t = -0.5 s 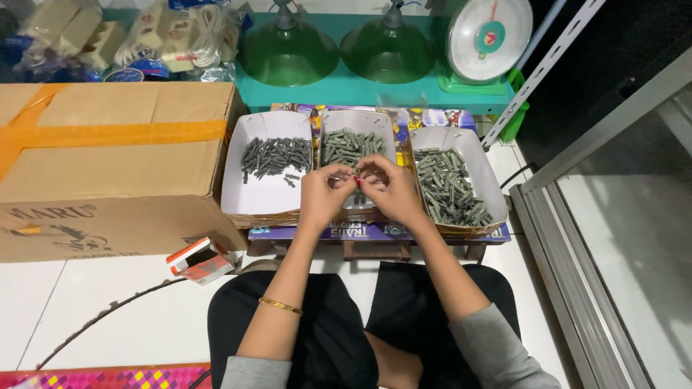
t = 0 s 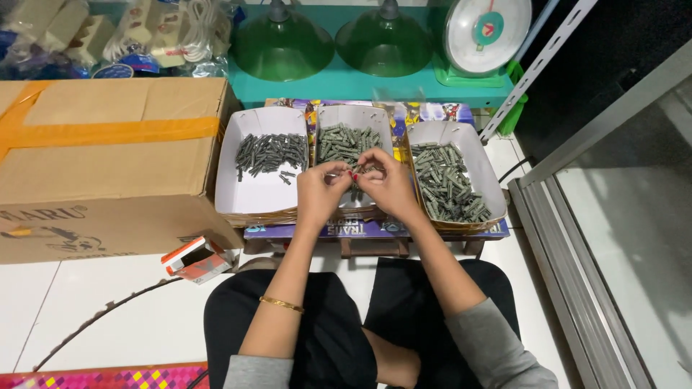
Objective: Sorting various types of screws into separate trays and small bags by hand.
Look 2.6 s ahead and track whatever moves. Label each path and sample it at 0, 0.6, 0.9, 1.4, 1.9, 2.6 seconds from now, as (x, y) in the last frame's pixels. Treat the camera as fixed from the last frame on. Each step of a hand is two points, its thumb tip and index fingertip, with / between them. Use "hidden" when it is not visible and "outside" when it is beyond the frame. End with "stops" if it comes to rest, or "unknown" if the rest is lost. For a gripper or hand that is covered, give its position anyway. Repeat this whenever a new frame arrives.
left hand: (348, 178)/(350, 171) (344, 185)/(347, 180) (343, 187)/(348, 181) (345, 198)/(345, 202) (352, 190)/(342, 183) (344, 194)/(337, 184)
right hand: (355, 176)/(359, 161) (359, 181)/(352, 169) (365, 173)/(357, 167) (355, 200)/(357, 203) (357, 180)/(352, 184) (358, 176)/(358, 174)

